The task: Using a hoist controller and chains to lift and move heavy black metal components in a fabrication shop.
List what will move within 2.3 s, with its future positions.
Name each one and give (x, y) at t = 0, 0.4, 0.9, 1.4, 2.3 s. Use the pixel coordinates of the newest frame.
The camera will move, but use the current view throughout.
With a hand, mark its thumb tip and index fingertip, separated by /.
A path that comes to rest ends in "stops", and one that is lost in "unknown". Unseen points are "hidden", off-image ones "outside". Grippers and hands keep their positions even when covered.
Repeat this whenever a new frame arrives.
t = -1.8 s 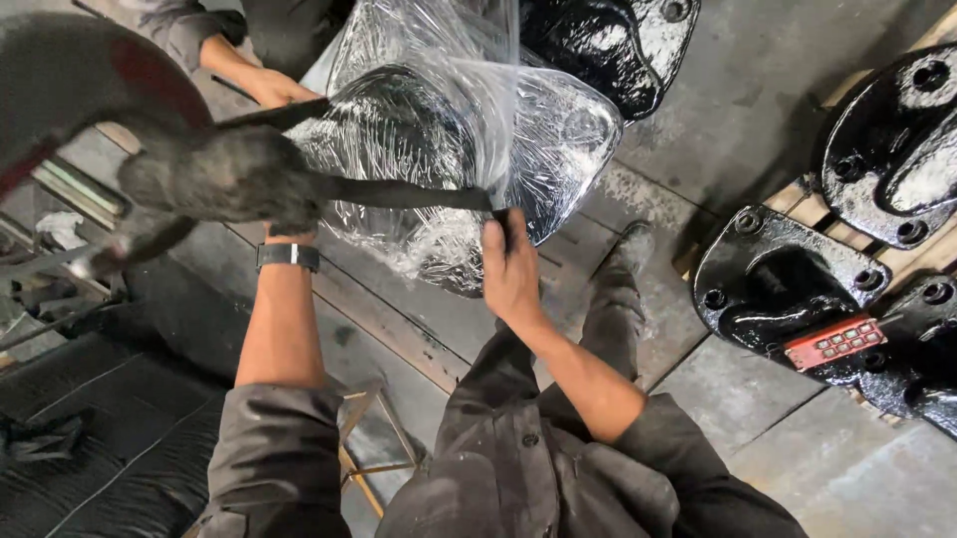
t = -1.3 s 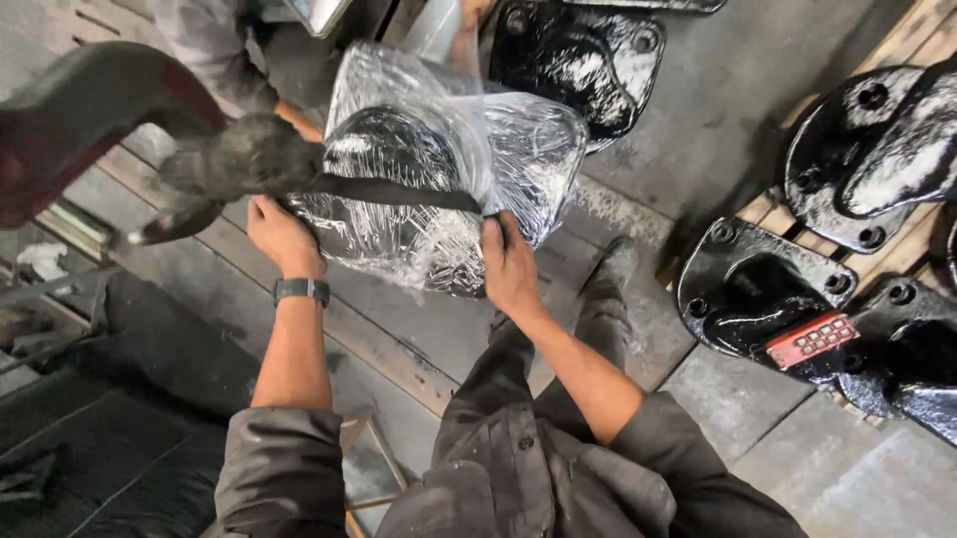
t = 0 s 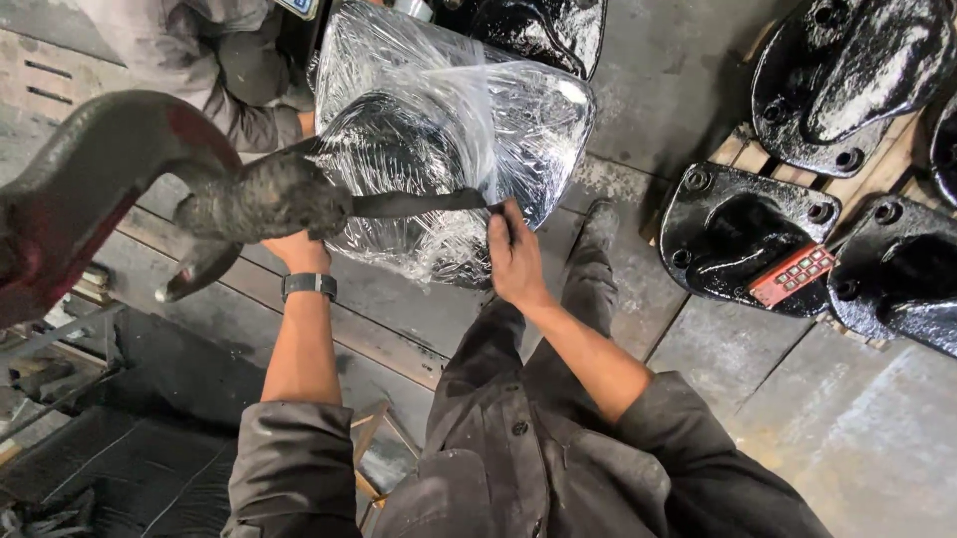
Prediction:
plastic-wrapped black metal bollard: (441, 146) (443, 147) (439, 152) (387, 163) (374, 171)
black lifting sling loop: (411, 202) (403, 193) (334, 200) (299, 232) (295, 258)
left hand: (290, 198)/(265, 189) (273, 200)/(283, 188) (246, 201)/(251, 182) (221, 216)/(220, 201) (194, 238)/(210, 228)
right hand: (495, 217)/(495, 207) (503, 207)/(506, 210) (502, 208)/(502, 206) (558, 244)/(559, 235) (747, 283)/(793, 295)

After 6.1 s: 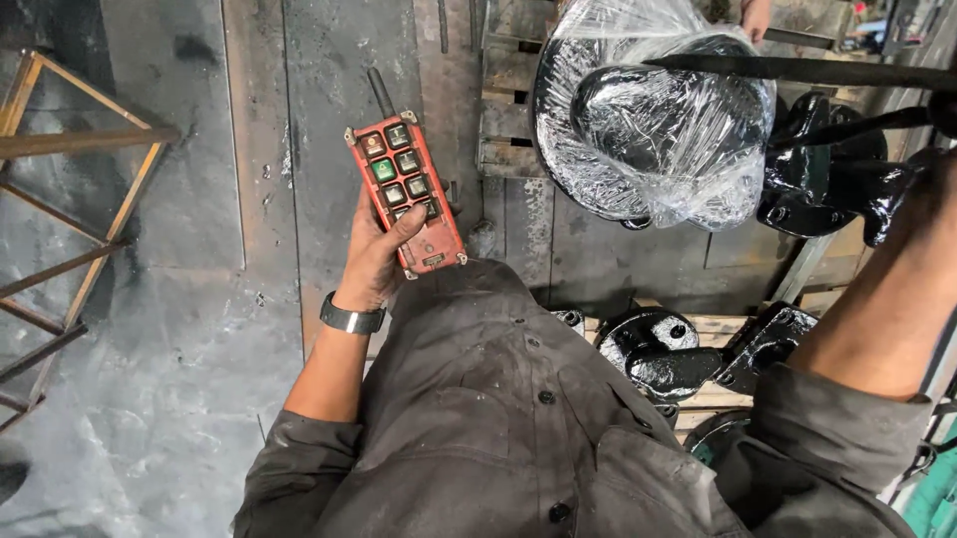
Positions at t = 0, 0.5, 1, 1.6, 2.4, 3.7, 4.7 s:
plastic-wrapped black metal bollard: hidden hidden (609, 62) outside outside outside outside
red hoist remote control: (405, 194) (346, 123) outside outside outside outside outside
hoist hook with chain: hidden hidden hidden (830, 37) outside (550, 57) (553, 34)
black lifting sling loop: hidden hidden (726, 73) (644, 10) outside outside outside
left hand: (419, 213)/(398, 164) (348, 132)/(339, 77) outside outside outside outside outside

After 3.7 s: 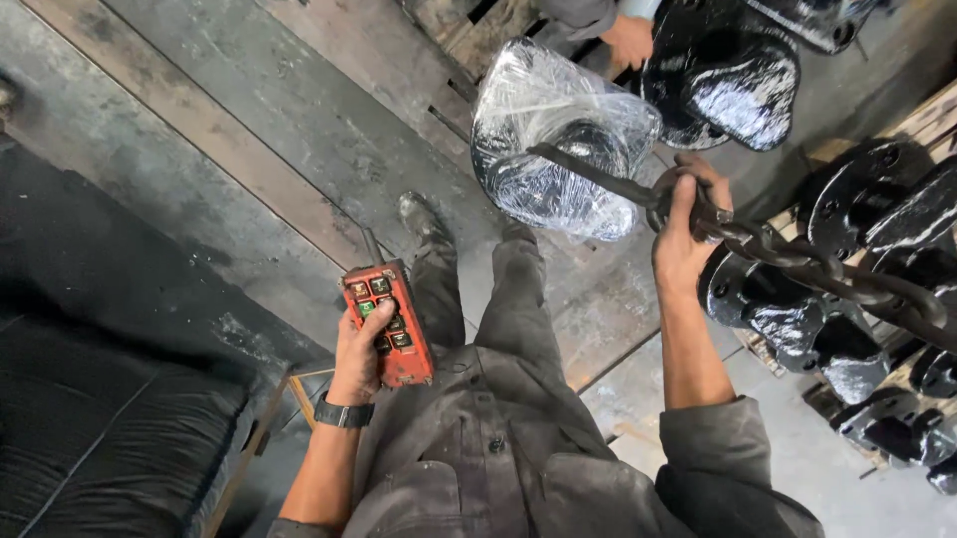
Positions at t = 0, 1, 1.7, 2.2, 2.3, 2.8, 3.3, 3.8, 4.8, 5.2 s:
plastic-wrapped black metal bollard: (561, 142) (529, 106) (532, 83) (526, 84) (530, 80) (533, 80) (532, 82) (532, 69) (523, 50) (519, 45)
red hoist remote control: (387, 324) (397, 305) (407, 287) (426, 242) (432, 220) (440, 218) (446, 197) (424, 197) (423, 223) (430, 236)
hoist hook with chain: (688, 206) (642, 144) (637, 103) (642, 91) (643, 87) (647, 81) (657, 72) (654, 59) outside (587, 35)
black lifting sling loop: (595, 175) (555, 118) (552, 78) (552, 72) (553, 66) (556, 62) (558, 57) (560, 39) outside (518, 13)
left hand: (386, 304)/(392, 295) (394, 288)/(398, 281) (402, 268)/(404, 259) (426, 232)/(425, 212) (442, 224)/(436, 199) (447, 216)/(446, 200) (461, 209)/(439, 171) (422, 183)/(428, 173) (418, 207)/(423, 200) (425, 223)/(427, 212)
right hand: (686, 178)/(682, 169) (633, 123)/(635, 115) (633, 77)/(633, 69) (642, 65)/(642, 55) (640, 61)/(640, 51) (648, 51)/(645, 42) (658, 44)/(658, 36) (657, 28)/(657, 23) outside (571, 18)/(586, 10)

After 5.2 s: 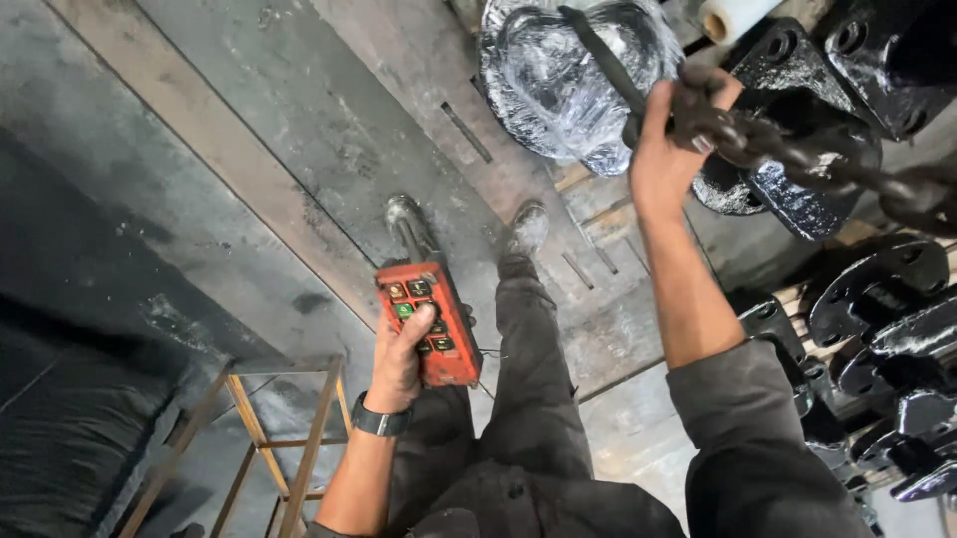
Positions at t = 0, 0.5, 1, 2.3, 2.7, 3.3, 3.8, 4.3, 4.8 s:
plastic-wrapped black metal bollard: (576, 75) (569, 70) (558, 62) (582, 105) stops
red hoist remote control: (428, 323) (397, 331) (389, 328) (429, 387) (535, 450) (453, 532) (472, 529) outside outside
hoist hook with chain: (688, 112) (651, 62) (591, 40) (666, 318) (645, 337) (579, 310) (626, 309) (622, 354) (633, 380)
black lifting sling loop: (603, 57) (582, 28) (536, 20) (595, 306) (613, 318) (527, 307) (605, 305) (599, 358) (618, 373)
left hand: (425, 310)/(428, 285) (393, 313)/(405, 293) (383, 310)/(399, 296) (417, 382)/(416, 356) (539, 458)/(531, 417) (449, 526)/(449, 499) (472, 525)/(468, 499) outside/(516, 524) outside
right hand: (674, 84)/(696, 79) (607, 61)/(639, 34) (549, 47)/(579, 16) (647, 317)/(665, 327) (625, 344)/(632, 323) (566, 321)/(576, 301) (612, 320)/(628, 296) (613, 365)/(634, 341) (624, 395)/(647, 367)

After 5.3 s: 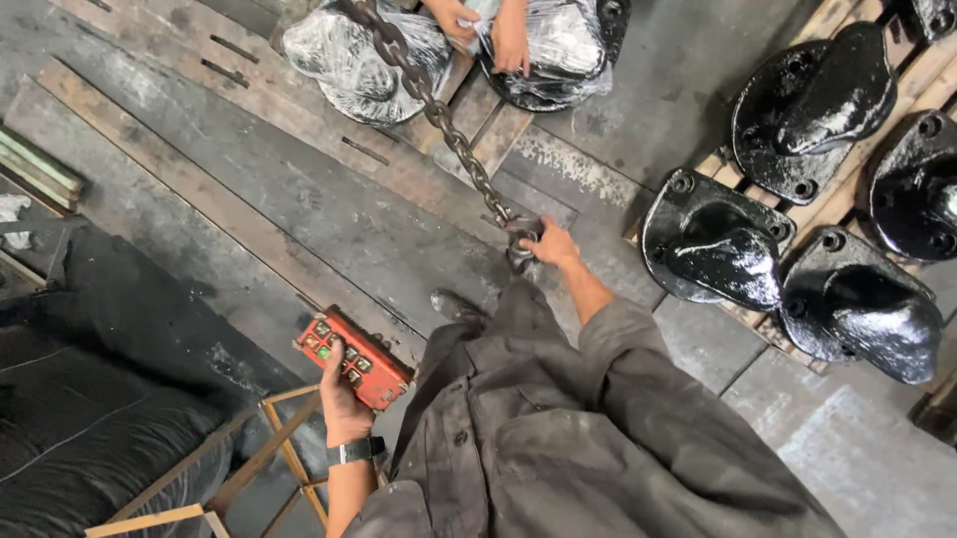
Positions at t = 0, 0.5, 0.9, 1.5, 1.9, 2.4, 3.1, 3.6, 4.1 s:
red hoist remote control: (354, 359) (343, 339) (330, 297) (318, 268) (306, 263) (343, 237) (480, 176) (375, 235) hidden
hoist hook with chain: (523, 232) (545, 248) (555, 235) (586, 232) (599, 233) (581, 210) (532, 211) (435, 126) hidden
black lifting sling loop: (517, 257) (532, 255) (544, 253) (559, 237) (578, 250) (565, 224) (548, 191) (445, 98) hidden
left hand: (337, 345)/(349, 332) (324, 324)/(339, 311) (315, 282)/(331, 273) (308, 249)/(326, 247) (293, 244)/(311, 240) (326, 221)/(343, 216) (491, 183)/(465, 154) (400, 252)/(387, 236) unknown
right hand: (521, 245)/(544, 216) (543, 259)/(561, 229) (552, 251)/(572, 222) (577, 245)/(607, 224) (590, 247)/(619, 231) (576, 227)/(602, 208) (530, 221)/(537, 197) (589, 144)/(583, 143) (619, 95)/(609, 85)

